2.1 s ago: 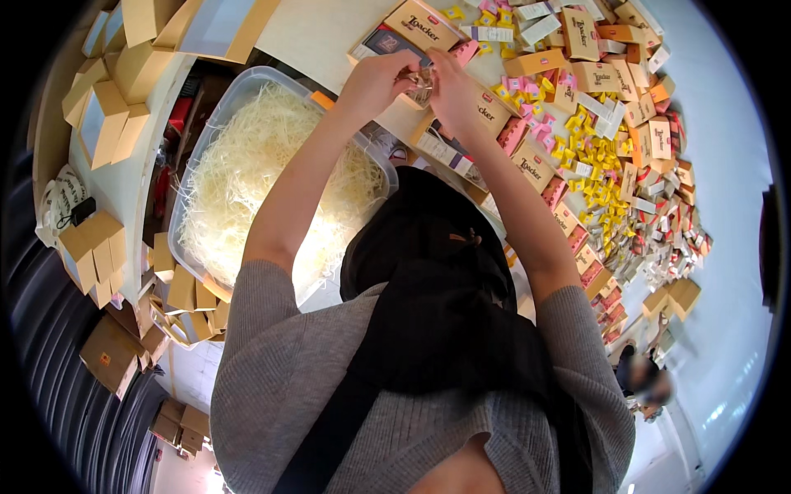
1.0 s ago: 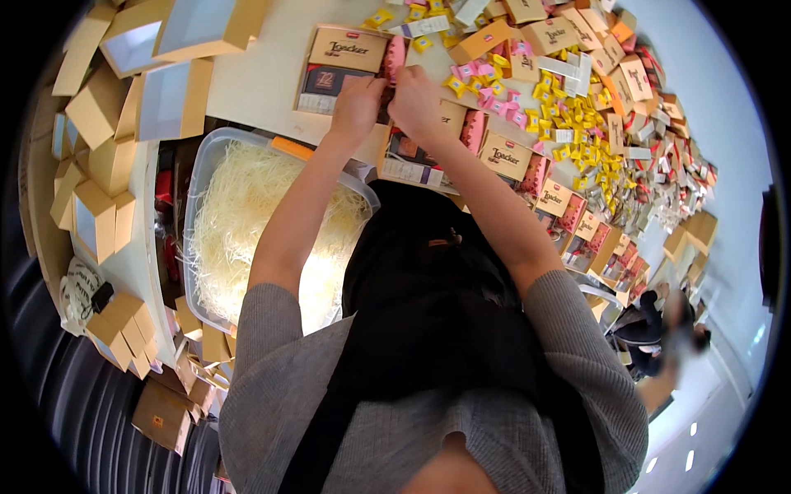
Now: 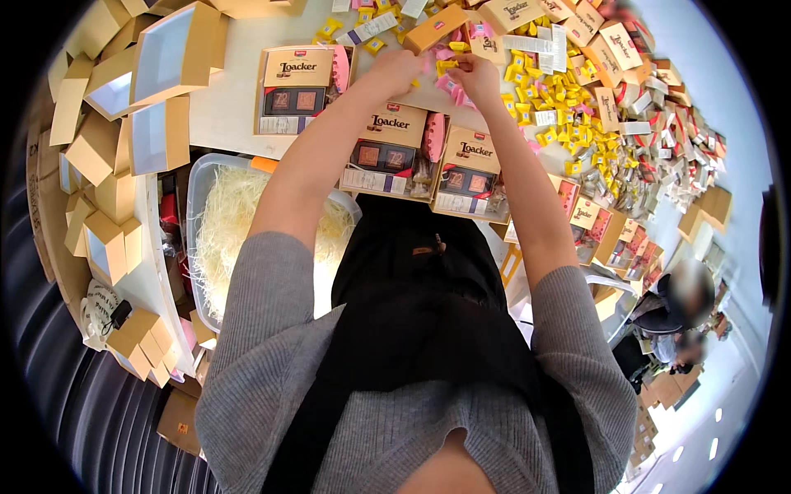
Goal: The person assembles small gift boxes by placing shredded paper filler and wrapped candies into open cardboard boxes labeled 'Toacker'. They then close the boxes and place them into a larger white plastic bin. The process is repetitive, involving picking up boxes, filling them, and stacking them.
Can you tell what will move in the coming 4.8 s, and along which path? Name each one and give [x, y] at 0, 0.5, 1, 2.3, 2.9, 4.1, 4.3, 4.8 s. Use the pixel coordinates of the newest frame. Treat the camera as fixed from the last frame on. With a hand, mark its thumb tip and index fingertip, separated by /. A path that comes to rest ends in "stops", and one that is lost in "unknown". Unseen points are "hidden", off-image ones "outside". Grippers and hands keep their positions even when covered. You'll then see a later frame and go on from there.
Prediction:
yellow wrapped candy: hidden [286, 109] [311, 94] [333, 130] stops
yellow wrapped candy: [447, 64] [408, 74] hidden hidden hidden hidden hidden hidden
pink wrapped candy: hidden hidden [411, 62] [333, 111] hidden [335, 119] stops
pink wrapped candy: hidden hidden hidden hidden [449, 72] [411, 174] [406, 178] [415, 180]
yellow wrapped candy: hidden hidden hidden hidden [486, 72] [427, 193] [424, 178] hidden
left hand: [412, 76]/[416, 66] [294, 105]/[297, 89] [316, 104]/[316, 89] [334, 115]/[329, 108] [450, 74]/[454, 60] [416, 177]/[415, 170] [409, 180]/[409, 173] [408, 183]/[408, 175]
right hand: [444, 70]/[449, 59] [414, 84]/[416, 71] [415, 66]/[420, 57] [408, 80]/[406, 81] [479, 78]/[482, 68] [434, 189]/[429, 179] [430, 177]/[426, 168] [426, 175]/[424, 169]

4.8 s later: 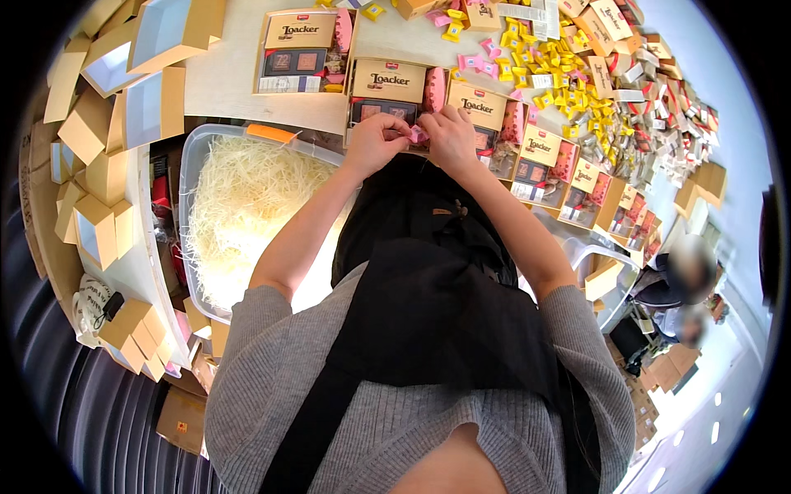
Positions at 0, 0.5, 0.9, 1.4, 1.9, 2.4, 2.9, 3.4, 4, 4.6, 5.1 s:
pink wrapped candy: hidden hidden hidden hidden hidden hidden hidden [492, 73] [494, 169] [496, 162] [498, 157]
yellow wrapped candy: hidden hidden hidden hidden hidden hidden [526, 71] [519, 81] [502, 160] [499, 163] [496, 165]
left hand: [410, 138]/[409, 131] [421, 137]/[417, 122] [424, 138]/[420, 128] [421, 139]/[420, 135] [423, 142]/[416, 134] [429, 110]/[427, 98] [465, 54]/[466, 42] [491, 75]/[488, 69] [490, 166]/[489, 162] [494, 149]/[491, 144] [448, 69]/[454, 64]
right hand: [428, 133]/[425, 125] [433, 127]/[429, 121] [433, 126]/[429, 120] [437, 134]/[434, 128] [462, 127]/[465, 129] [520, 270]/[522, 267] [527, 83]/[529, 79] [525, 84]/[517, 73] [509, 163]/[511, 160] [512, 143]/[514, 141] [487, 69]/[481, 54]

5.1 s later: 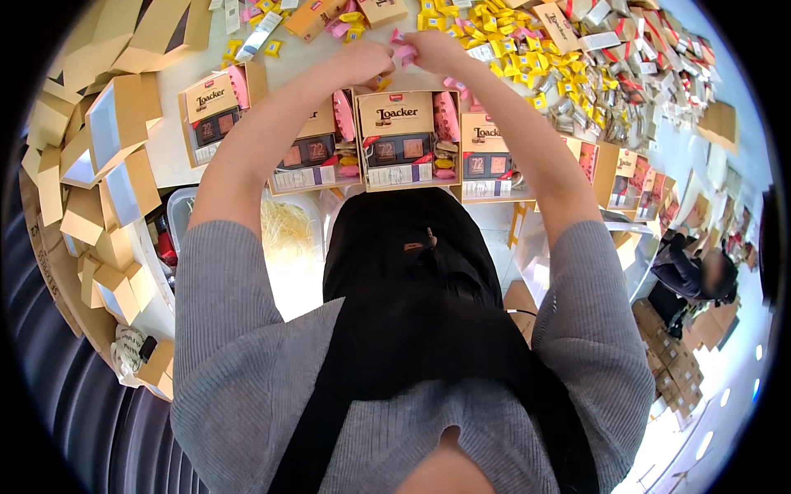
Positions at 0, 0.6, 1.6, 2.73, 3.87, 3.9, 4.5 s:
yellow wrapped candy: [382, 84] [524, 109] [522, 188] hidden [527, 195] stops
pink wrapped candy: [404, 53] [544, 115] [522, 175] hidden [527, 184] stops
pink wrapped candy: hidden hidden hidden hidden [528, 74] [547, 88] [580, 199]
left hand: [373, 74]/[379, 67] [522, 120]/[525, 101] [513, 188]/[513, 180] [511, 185]/[510, 181] [523, 84]/[520, 72] [540, 100]/[538, 85] [574, 198]/[574, 192]
right hand: [417, 60]/[405, 45] [537, 116]/[524, 96] [521, 174]/[524, 168] [528, 181]/[527, 177] [584, 191]/[583, 178] [581, 196]/[579, 184] [581, 185]/[583, 184]

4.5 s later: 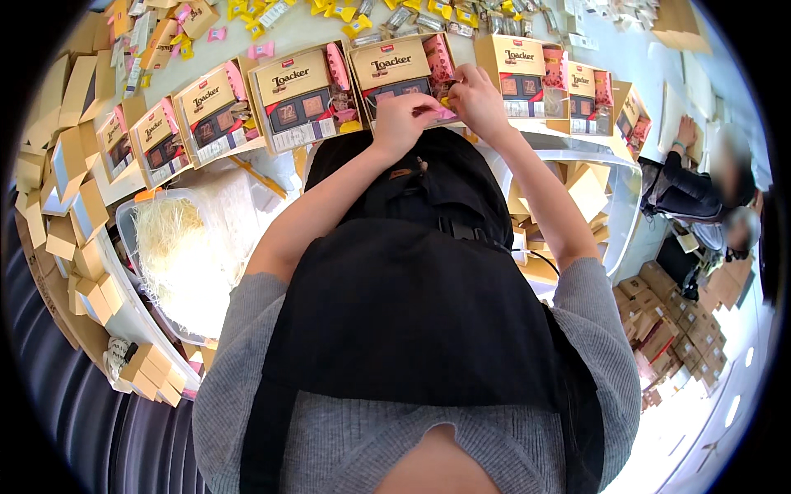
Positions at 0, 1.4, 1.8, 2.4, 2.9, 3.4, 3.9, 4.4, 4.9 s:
silver wrapped candy: hidden [464, 1] [554, 86] [556, 99] hidden hidden hidden hidden hidden
silver wrapped candy: hidden [506, 20] [572, 110] [560, 102] hidden hidden hidden hidden hidden
pink wrapped candy: hidden hidden hidden hidden hidden hidden hidden outside [545, 100]
yellow wrapped candy: hidden hidden hidden hidden hidden hidden [335, 14] outside [573, 118]
left hand: [438, 114]/[436, 107] [467, 1]/outside [556, 89]/[556, 82] [554, 96]/[554, 93] [548, 93]/[552, 87] [337, 10]/[341, 8] [264, 50]/[265, 49] outside [549, 104]/[548, 96]
right hand: [455, 99]/[456, 97] [508, 21]/[507, 10] [571, 112]/[579, 102] [558, 106]/[565, 98] [543, 102]/[549, 94] [548, 97]/[558, 92] [361, 26]/[349, 26] outside [570, 117]/[569, 111]

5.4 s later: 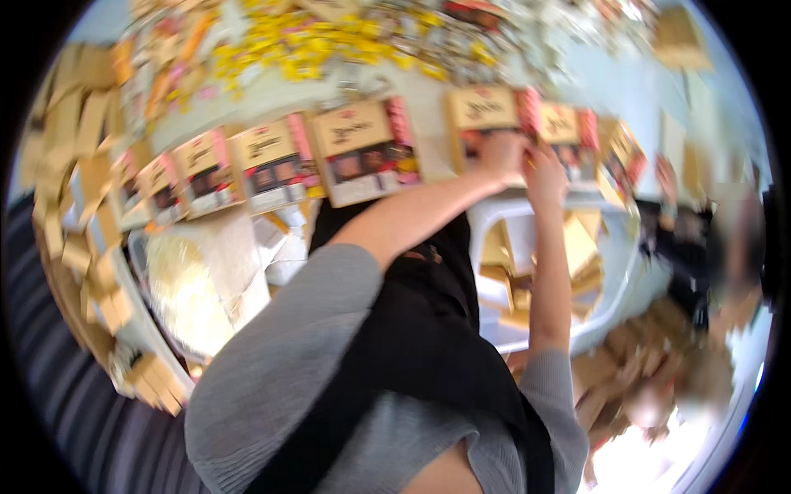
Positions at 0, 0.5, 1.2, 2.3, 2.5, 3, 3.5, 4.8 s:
tan cardboard box lid: [581, 243] [581, 243] [581, 243] [581, 243] [581, 243] [552, 247] [578, 260] [621, 159]
left hand: [529, 164]/[530, 155] [503, 148]/[503, 144] [231, 85]/[223, 90] [583, 163]/[576, 161] [586, 173]/[582, 168] [536, 177]/[541, 172] [600, 147]/[607, 135] [634, 135]/[630, 127]
right hand: [532, 160]/[534, 156] [540, 151]/[543, 151] [239, 93]/[242, 91] [580, 170]/[585, 171] [584, 174]/[590, 173] [554, 252]/[563, 272] [581, 275]/[583, 265] [628, 189]/[622, 189]

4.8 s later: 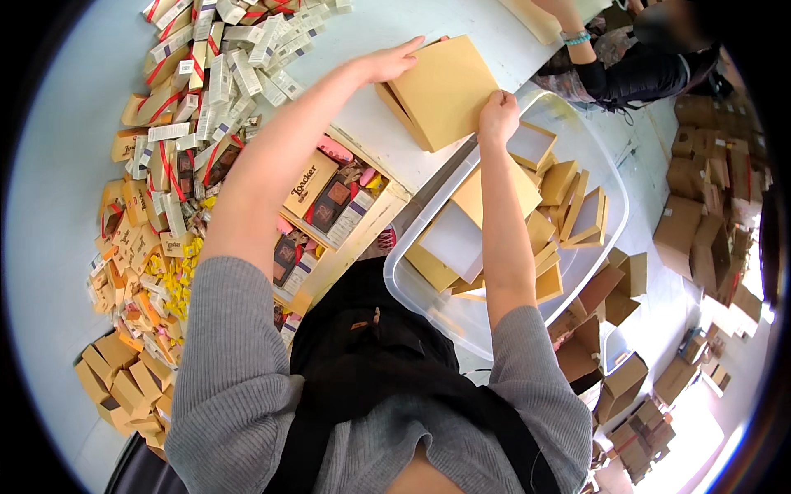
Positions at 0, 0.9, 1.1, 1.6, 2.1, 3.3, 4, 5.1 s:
open Loacker gift box: [426, 104] [453, 86] [448, 92] stops
open Loacker gift box: [330, 190] [330, 190] [330, 190] [346, 188] [366, 194] [371, 199] hidden hidden
tan cardboard box lid: [445, 89] [461, 69] [452, 80] stops
tan cardboard box lid: [492, 193] [492, 193] [492, 193] [491, 198] [482, 231] [372, 189] hidden [463, 64]
tan cardboard box lid: hidden hidden hidden hidden hidden [485, 214] [493, 199] [368, 206]
left hand: [424, 54]/[423, 45] [405, 34]/[401, 22] [304, 129]/[296, 116] [319, 196]/[304, 165] [334, 138]/[320, 122] [336, 139]/[334, 166] [345, 68]/[330, 54] [288, 186]/[304, 170]
right hand: [500, 94]/[499, 97] [511, 60]/[523, 59] [554, 170]/[562, 170] [513, 207]/[519, 210] [521, 241]/[521, 230] [412, 188]/[423, 175] [505, 210]/[519, 215] [404, 214]/[398, 212]

